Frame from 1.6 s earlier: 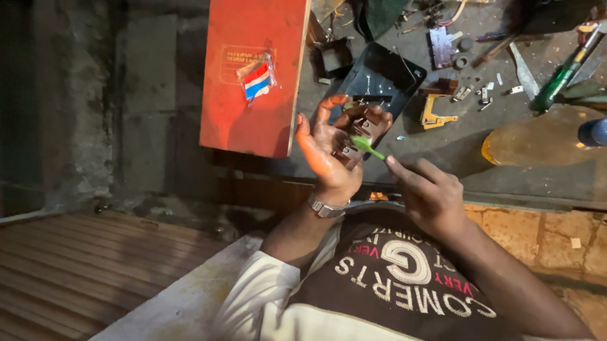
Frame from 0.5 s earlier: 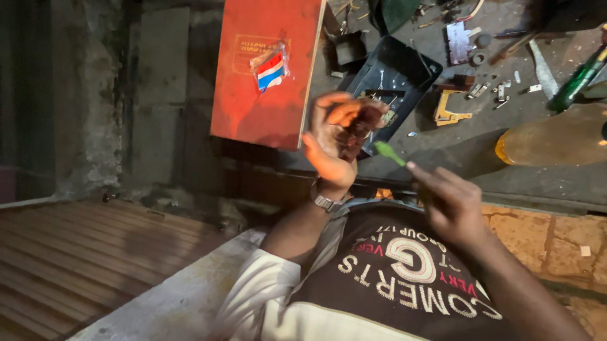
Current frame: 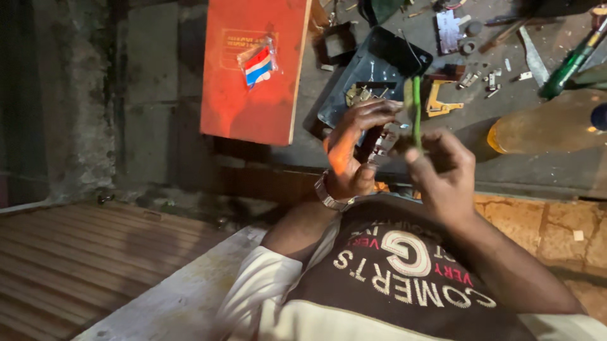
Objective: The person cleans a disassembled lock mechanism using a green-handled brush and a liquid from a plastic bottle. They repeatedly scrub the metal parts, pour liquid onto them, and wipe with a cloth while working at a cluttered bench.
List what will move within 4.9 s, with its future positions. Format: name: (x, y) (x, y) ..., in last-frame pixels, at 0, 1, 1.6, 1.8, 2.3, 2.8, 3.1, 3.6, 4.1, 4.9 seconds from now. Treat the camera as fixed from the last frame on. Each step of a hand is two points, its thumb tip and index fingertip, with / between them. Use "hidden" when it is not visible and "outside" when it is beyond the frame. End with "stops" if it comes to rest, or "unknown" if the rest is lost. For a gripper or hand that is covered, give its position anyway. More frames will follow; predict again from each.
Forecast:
green toothbrush: (416, 121) (403, 156) (399, 161) (409, 155) (396, 157) (452, 113) (450, 109) (377, 145) (366, 146) (396, 130)
brown ribbed plastic block: (376, 142) (378, 135) (384, 157) (376, 156) (379, 157) (401, 150) (390, 132) (371, 120) (364, 113) (363, 119)
left hand: (367, 165)/(385, 117) (355, 188)/(357, 95) (340, 184)/(371, 89) (342, 188)/(371, 86) (342, 197)/(372, 90) (398, 227)/(417, 117) (337, 104)/(396, 76) (321, 96)/(380, 93) (309, 95)/(368, 83) (338, 102)/(374, 87)
right hand: (413, 156)/(410, 148) (440, 157)/(441, 146) (437, 152)/(440, 149) (436, 150)/(457, 150) (435, 146)/(454, 145) (414, 143)/(411, 142) (408, 135)/(409, 136) (405, 166)/(394, 146) (399, 177)/(387, 150) (418, 151)/(413, 134)

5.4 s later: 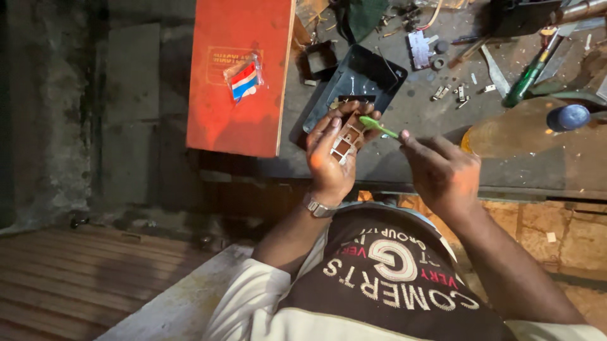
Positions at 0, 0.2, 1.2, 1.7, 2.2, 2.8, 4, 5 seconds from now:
green toothbrush: (387, 132) (381, 132) (355, 159) (355, 167) outside (527, 130) stops
brown ribbed plastic block: (349, 138) (352, 138) (358, 134) (356, 132) (422, 52) (419, 67) stops
dark metal housing with mechanism: (357, 93) (357, 93) (357, 93) (357, 93) (357, 93) (357, 93) (353, 124) (372, 135)
blue-capped plastic bottle of amber liquid: (524, 130) (524, 130) (524, 130) (524, 130) (524, 130) (524, 130) (512, 147) (459, 131)
left hand: (333, 120)/(355, 103) (333, 123)/(355, 106) (328, 184)/(322, 88) (331, 168)/(311, 85) (445, 84)/(461, 53) (416, 113)/(410, 118) (333, 163)/(319, 172) (381, 150)/(339, 111)
right hand: (407, 154)/(403, 137) (400, 163)/(393, 142) (396, 168)/(382, 146) (399, 184)/(383, 152) (578, 227)/(594, 212) (547, 160)/(554, 152) (493, 174)/(560, 150) (508, 149)/(487, 117)

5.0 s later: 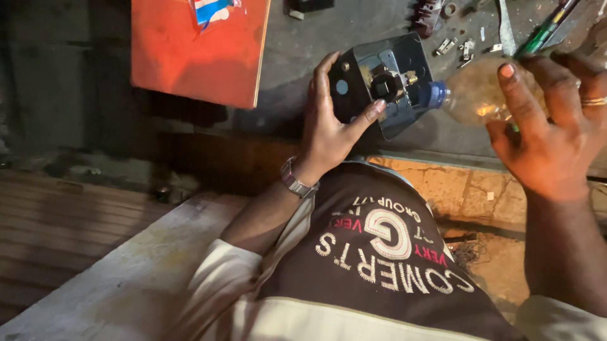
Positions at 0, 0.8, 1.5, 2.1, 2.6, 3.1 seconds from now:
dark metal housing with mechanism: (381, 87) (436, 88) (473, 95) (482, 102) (482, 104) (495, 121)
blue-capped plastic bottle of amber liquid: (498, 92) (569, 81) outside outside outside outside
left hand: (379, 106)/(336, 53) (420, 111)/(388, 39) (444, 119)/(425, 43) (441, 125)/(427, 47) (439, 134)/(428, 52) (437, 148)/(432, 64)
right hand: (512, 115)/(508, 77) (593, 114)/(600, 61) outside outside outside outside

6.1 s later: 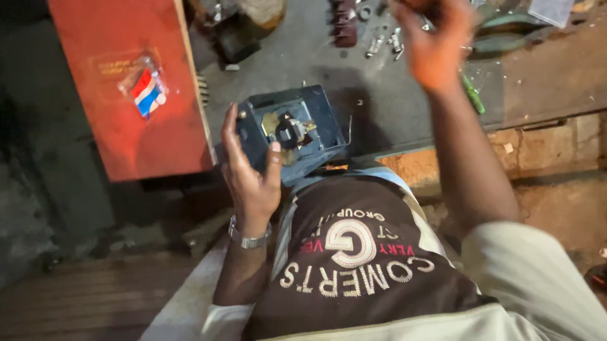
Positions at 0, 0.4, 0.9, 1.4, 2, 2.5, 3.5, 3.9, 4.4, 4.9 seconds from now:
green toothbrush: (469, 90) (449, 62) (311, 127) (296, 126) (304, 132) (308, 137) (306, 115) (309, 117) (312, 118) (325, 117)
dark metal housing with mechanism: (290, 134) (295, 128) (295, 127) (282, 131) (292, 133) (300, 130) (303, 128) (301, 130) (299, 132) (303, 134)
left hand: (277, 141)/(235, 106) (277, 131)/(260, 99) (274, 130)/(262, 100) (222, 142)/(183, 139) (263, 118)/(247, 93) (277, 113)/(265, 83) (283, 112)/(269, 82) (281, 111)/(267, 80) (285, 112)/(274, 82) (288, 113)/(277, 83)
right hand: (400, 8)/(411, 9) (464, 90)/(477, 81) (338, 124)/(321, 116) (327, 121)/(322, 119) (326, 125)/(321, 124) (337, 127)/(325, 127) (318, 114)/(315, 102) (324, 120)/(321, 102) (338, 105)/(342, 95) (358, 112)/(356, 105)

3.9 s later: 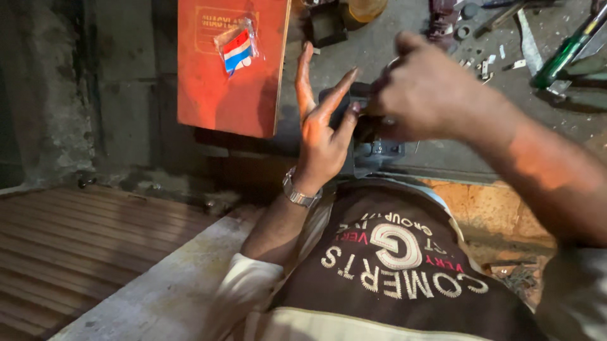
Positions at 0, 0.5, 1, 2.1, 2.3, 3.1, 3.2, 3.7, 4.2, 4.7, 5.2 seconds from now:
green toothbrush: (383, 117) (385, 119) (401, 123) (398, 137) (396, 131) (437, 96) (436, 94) (474, 121) (474, 135) (457, 124) (454, 123)
dark metal housing with mechanism: (370, 128) (366, 130) (369, 133) (376, 124) (377, 125) (381, 113) (379, 116) (381, 112) (381, 118) (387, 119) (391, 118)
left hand: (356, 104)/(356, 69) (361, 105)/(362, 73) (362, 108)/(364, 75) (349, 100)/(345, 69) (351, 105)/(346, 72) (368, 86)/(356, 53) (369, 83)/(355, 52) (380, 82)/(368, 49) (368, 93)/(361, 60) (368, 99)/(361, 63) (367, 101)/(361, 65)
right hand: (393, 126)/(396, 107) (414, 115)/(422, 106) (434, 128)/(433, 120) (422, 186)/(410, 145) (419, 188)/(408, 144) (453, 109)/(453, 80) (454, 112)/(455, 83) (506, 139)/(498, 119) (472, 131)/(465, 128) (463, 118)/(455, 118) (454, 115)/(449, 124)

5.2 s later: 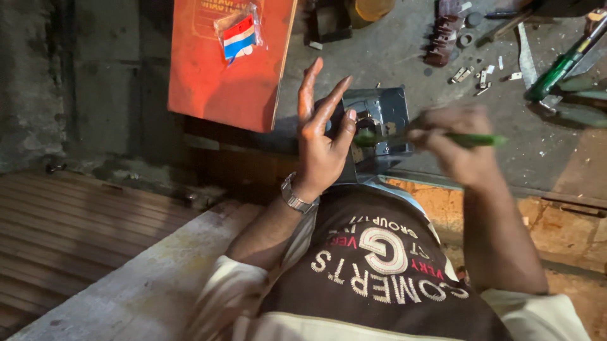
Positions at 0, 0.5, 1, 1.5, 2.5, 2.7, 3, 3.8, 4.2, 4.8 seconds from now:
green toothbrush: (429, 139) (424, 135) (387, 174) (420, 167) (400, 146) (407, 154) (405, 161) (392, 164) (394, 165) (401, 152)
dark metal housing with mechanism: (373, 131) (376, 131) (375, 133) (368, 134) (357, 133) (358, 132) (361, 131) (365, 131) stops
left hand: (352, 113)/(348, 79) (356, 110)/(352, 78) (349, 114)/(344, 82) (340, 114)/(330, 84) (311, 133)/(309, 111) (310, 134)/(309, 113) (313, 132)/(313, 112) stops
right hand: (429, 131)/(424, 139) (418, 129)/(410, 134) (384, 177)/(386, 165) (421, 161)/(420, 165) (398, 139)/(401, 141) (398, 141)/(399, 143) (396, 149)/(401, 154) (386, 163)/(391, 155) (387, 158)/(390, 155) (395, 144)/(397, 145)

